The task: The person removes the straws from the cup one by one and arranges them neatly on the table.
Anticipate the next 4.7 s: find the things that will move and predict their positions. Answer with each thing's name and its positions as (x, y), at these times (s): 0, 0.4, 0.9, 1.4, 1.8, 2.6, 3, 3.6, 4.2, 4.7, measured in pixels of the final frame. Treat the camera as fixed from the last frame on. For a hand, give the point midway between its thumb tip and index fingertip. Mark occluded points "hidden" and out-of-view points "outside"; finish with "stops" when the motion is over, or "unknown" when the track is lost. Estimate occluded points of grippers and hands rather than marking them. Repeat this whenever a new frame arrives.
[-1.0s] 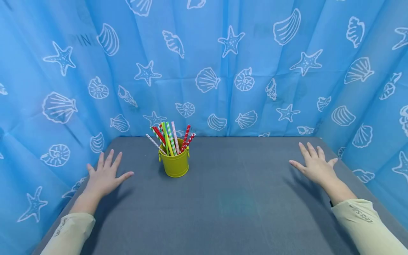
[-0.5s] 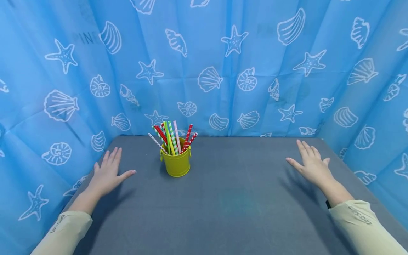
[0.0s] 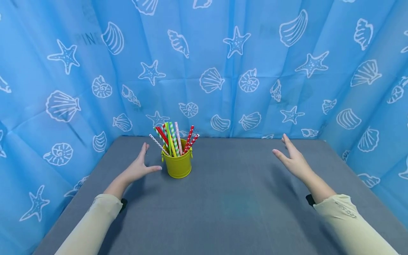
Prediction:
red straw with white dots: (191, 144) (191, 144) (191, 144) (191, 144) (191, 144) (191, 144) (191, 144) (191, 143) (195, 140) (203, 130)
left hand: (157, 153) (167, 150) (171, 149) (174, 148) (177, 148) stops
right hand: (283, 141) (264, 138) (250, 138) (238, 136) (226, 135) (207, 137) (202, 137) (195, 141) (203, 129) (217, 115)

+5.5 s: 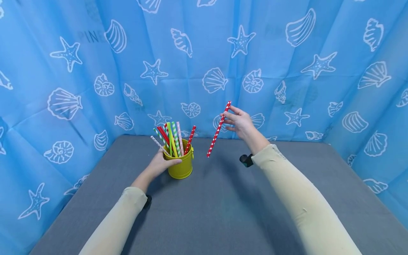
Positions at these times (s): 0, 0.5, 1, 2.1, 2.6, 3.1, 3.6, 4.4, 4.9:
red straw with white dots: (219, 129) (215, 146) (212, 152) (204, 155) stops
right hand: (230, 109) (222, 125) (219, 134) (217, 142) (207, 147) stops

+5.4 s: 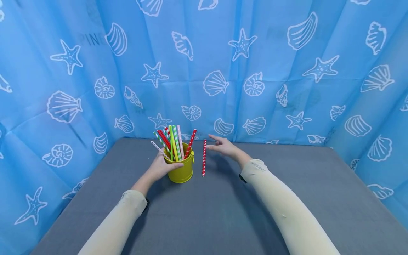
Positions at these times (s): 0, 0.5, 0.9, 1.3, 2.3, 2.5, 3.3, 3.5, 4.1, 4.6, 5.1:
red straw with white hearts: (191, 143) (191, 143) (191, 143) (191, 144) (199, 138) (202, 134) (217, 135) (218, 136) (222, 151) (219, 157) (216, 160)
right hand: (212, 141) (203, 138) (197, 138) (193, 139) (208, 123) (214, 118) (227, 114) (227, 116) (224, 132) (224, 140) (221, 145)

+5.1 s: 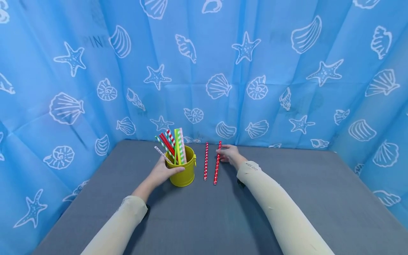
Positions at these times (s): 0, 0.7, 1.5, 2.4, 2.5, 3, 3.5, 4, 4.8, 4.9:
red straw with white hearts: (218, 163) (210, 161) (211, 161) (213, 161) (213, 161) (213, 161) (213, 167) stops
right hand: (224, 148) (222, 148) (213, 155) (215, 155) (216, 156) (216, 155) (216, 154) (219, 148) (213, 138) (211, 137)

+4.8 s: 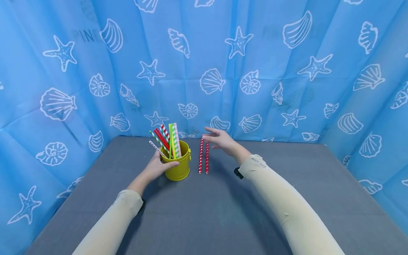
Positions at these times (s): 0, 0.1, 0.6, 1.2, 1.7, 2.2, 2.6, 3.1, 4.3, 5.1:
pale pink straw: (178, 140) (178, 140) (178, 140) (178, 140) (178, 140) (179, 139) (184, 136) (191, 129) (214, 144) (216, 156)
right hand: (207, 133) (205, 132) (193, 132) (182, 133) (180, 133) (182, 132) (188, 126) (200, 111) (218, 129) (219, 144)

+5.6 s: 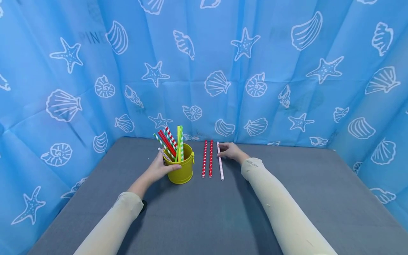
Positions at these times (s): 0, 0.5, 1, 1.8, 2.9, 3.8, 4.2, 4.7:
green and white striped straw: (182, 144) (182, 144) (182, 144) (182, 144) (182, 144) (182, 143) (186, 142) (190, 140)
right hand: (222, 149) (224, 154) (222, 155) (224, 148) (198, 137) (185, 136) (189, 136) (195, 133)

